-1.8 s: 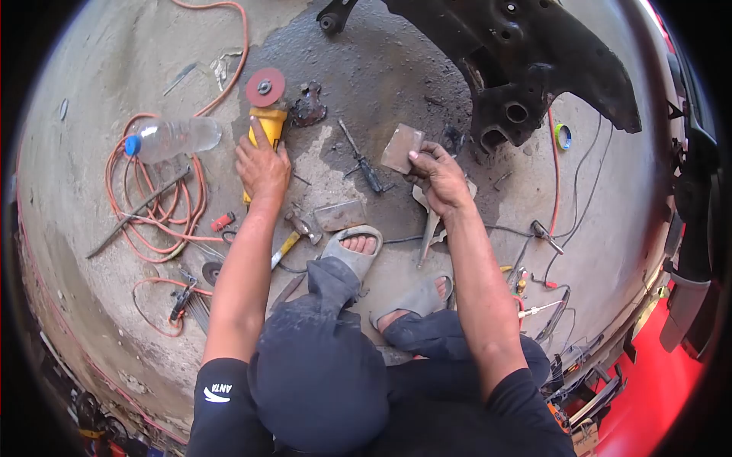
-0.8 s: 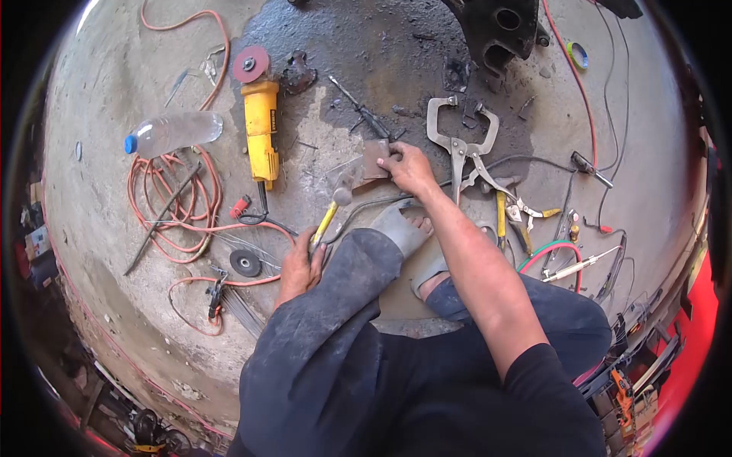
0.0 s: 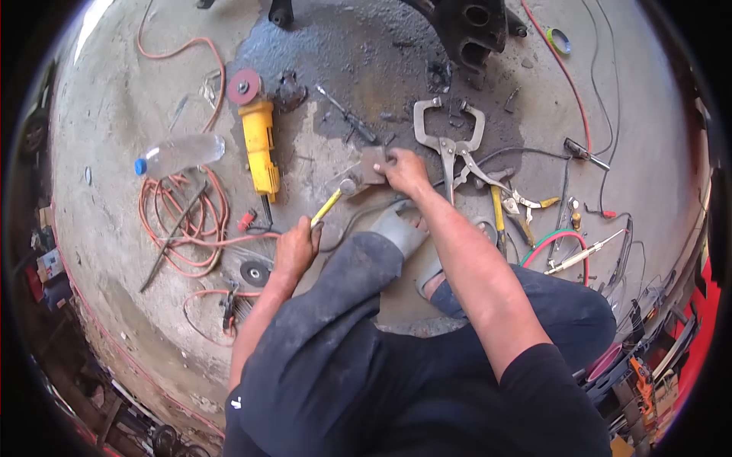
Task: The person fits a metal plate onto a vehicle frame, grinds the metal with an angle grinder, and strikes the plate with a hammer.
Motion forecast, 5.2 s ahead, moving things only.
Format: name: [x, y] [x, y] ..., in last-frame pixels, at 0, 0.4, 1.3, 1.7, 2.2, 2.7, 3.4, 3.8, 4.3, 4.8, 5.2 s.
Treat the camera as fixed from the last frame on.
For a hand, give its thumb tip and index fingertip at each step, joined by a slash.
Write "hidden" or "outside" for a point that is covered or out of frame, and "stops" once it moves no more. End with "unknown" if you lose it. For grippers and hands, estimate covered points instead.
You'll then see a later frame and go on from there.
yellow angle grinder: [258, 143] [258, 143] [258, 143] [258, 143] [258, 132] [315, 104] [444, 83] [430, 71] [419, 51] [418, 44] [419, 41]
small rusty metal plate: [374, 165] [375, 164] [366, 170] [401, 153] [409, 150] stops
yellow-handled hammer: [326, 208] [329, 197] [319, 223] stops
left hand: [320, 229]/[308, 229] [318, 214]/[308, 215] [320, 243]/[306, 248] [303, 239]/[294, 234] [278, 146]/[237, 133] [327, 151]/[323, 91] [460, 99]/[460, 83] [443, 73]/[443, 63] [433, 43]/[435, 39] [428, 33]/[433, 31] [431, 31]/[436, 30]
right hand: [372, 171]/[381, 160] [375, 168]/[386, 158] [365, 173]/[377, 166] [403, 156]/[408, 143] [411, 154]/[413, 140] [318, 244]/[357, 141] [419, 189]/[460, 117] [420, 177]/[442, 91] [416, 145]/[428, 68] [411, 134]/[429, 60] [409, 130]/[427, 57]

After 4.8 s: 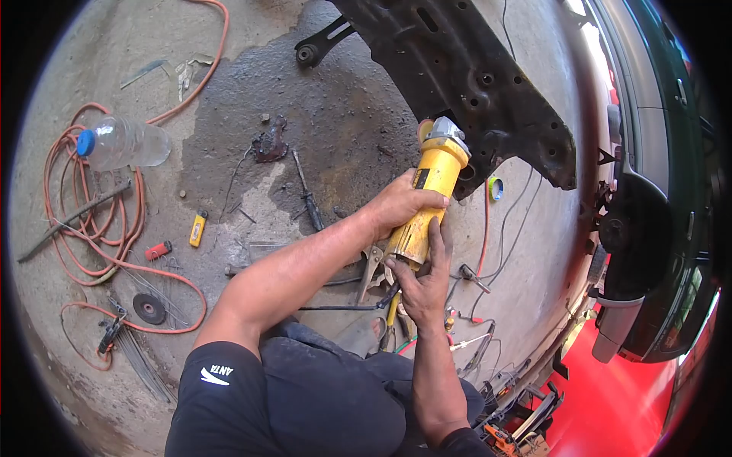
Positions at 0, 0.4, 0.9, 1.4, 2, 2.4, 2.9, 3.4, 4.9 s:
yellow angle grinder: [429, 194] [430, 192] [431, 188] [432, 188] [432, 186] [433, 188] [336, 217] [214, 231] [208, 231]
small rusty metal plate: [350, 251] [350, 251] [350, 251] [350, 251] [350, 251] [350, 251] [350, 251] [350, 251] [455, 130]
left hand: [448, 199]/[440, 183] [449, 197]/[442, 183] [451, 194]/[443, 181] [452, 190]/[444, 180] [452, 188]/[445, 179] [449, 192]/[440, 181] [346, 254]/[340, 195] [216, 261]/[202, 213] [213, 254]/[189, 220]
right hand: [386, 263]/[433, 217] [387, 260]/[434, 215] [388, 258]/[436, 212] [389, 256]/[437, 209] [387, 256]/[436, 210] [389, 259]/[436, 213] [314, 312]/[341, 262] [338, 271]/[362, 247] [451, 146]/[469, 126]

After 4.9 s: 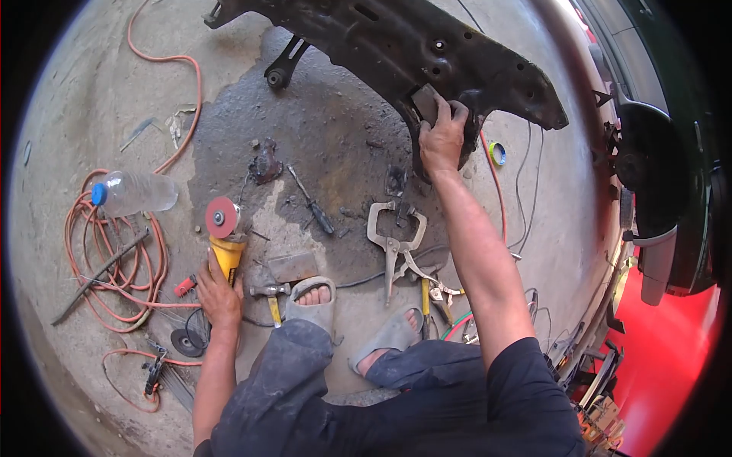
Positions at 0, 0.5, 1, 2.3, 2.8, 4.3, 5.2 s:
yellow angle grinder: [226, 257] [226, 256] [226, 257] [225, 257] [225, 257] [238, 273] [630, 311]
small rusty metal plate: [427, 103] [419, 104] [418, 104] [417, 104] [418, 104] [516, 191] [608, 344]
left hand: [236, 278]/[206, 249] [236, 278]/[206, 248] [236, 277]/[206, 248] [234, 279]/[205, 248] [234, 277]/[205, 248] [259, 303]/[216, 251] [657, 309]/[649, 261]
right hand: [428, 119]/[437, 94] [419, 126]/[432, 101] [419, 126]/[430, 100] [420, 126]/[429, 101] [420, 125]/[429, 103] [496, 232]/[487, 220] [566, 372]/[581, 344]

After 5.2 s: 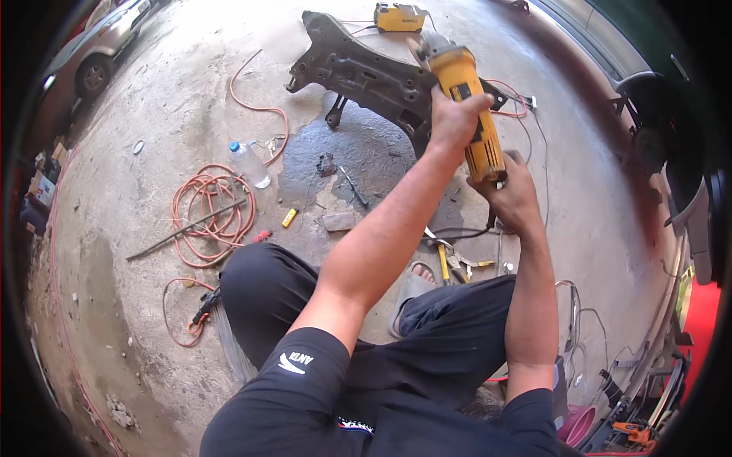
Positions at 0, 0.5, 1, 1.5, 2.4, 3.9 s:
yellow angle grinder: [468, 109] [435, 137] [426, 127] [423, 127] [423, 126] [418, 123]
small rusty metal plate: [511, 158] [468, 161] hidden hidden hidden hidden
left hand: [488, 96]/[463, 85] [447, 132]/[435, 133] [433, 119]/[430, 124] [433, 121]/[428, 124] [432, 120]/[427, 123] [425, 114]/[423, 117]
right hand: [476, 179]/[485, 164] [450, 177]/[457, 169] [441, 150]/[446, 154] [427, 145]/[435, 157] [426, 144]/[434, 157] [421, 141]/[431, 154]

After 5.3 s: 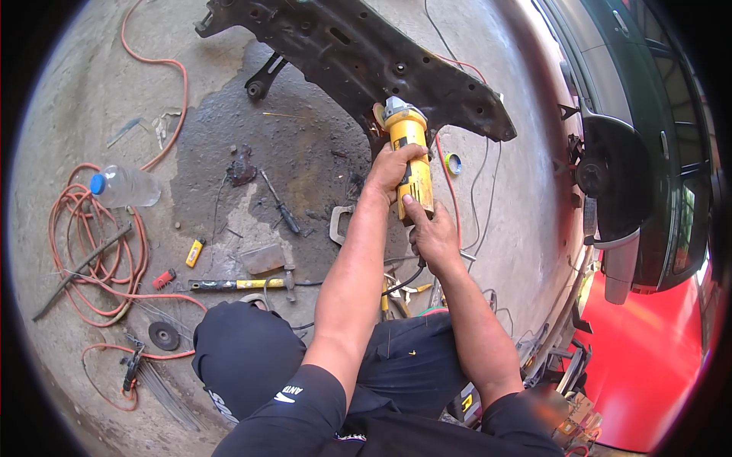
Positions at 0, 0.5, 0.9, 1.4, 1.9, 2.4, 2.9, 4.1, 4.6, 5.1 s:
right hand: [405, 199]/[413, 214] [401, 196]/[413, 208] [398, 196]/[408, 212] [395, 193]/[408, 205] [399, 199]/[409, 216] [399, 201]/[410, 217] [399, 202]/[408, 217] [400, 219]/[406, 208] [403, 211]/[404, 207] [399, 215]/[404, 209]

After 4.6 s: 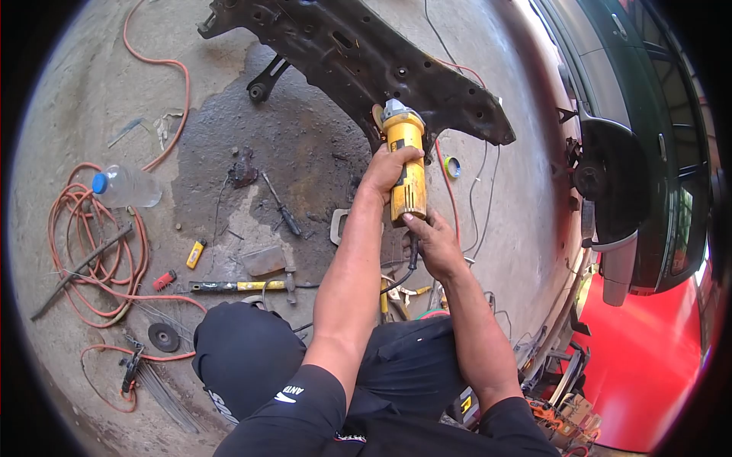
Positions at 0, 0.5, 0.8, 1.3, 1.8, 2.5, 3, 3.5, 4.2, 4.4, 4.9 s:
yellow angle grinder: [406, 160] [407, 160] [411, 166] [409, 165] [359, 171] [263, 192] stops
small rusty metal plate: hidden hidden hidden hidden [433, 213] [379, 186] [390, 191] [378, 125] stops
left hand: [420, 150]/[414, 145] [421, 150]/[414, 147] [426, 160]/[417, 156] [424, 157]/[415, 153] [379, 179]/[345, 155] [274, 211]/[253, 175] [277, 201]/[252, 179] stops
right hand: [405, 213]/[405, 209] [400, 217]/[406, 211] [405, 218]/[409, 218] [405, 214]/[408, 216] [437, 213]/[439, 209] [385, 202]/[390, 177] [390, 209]/[405, 184] [375, 141]/[391, 120] unknown

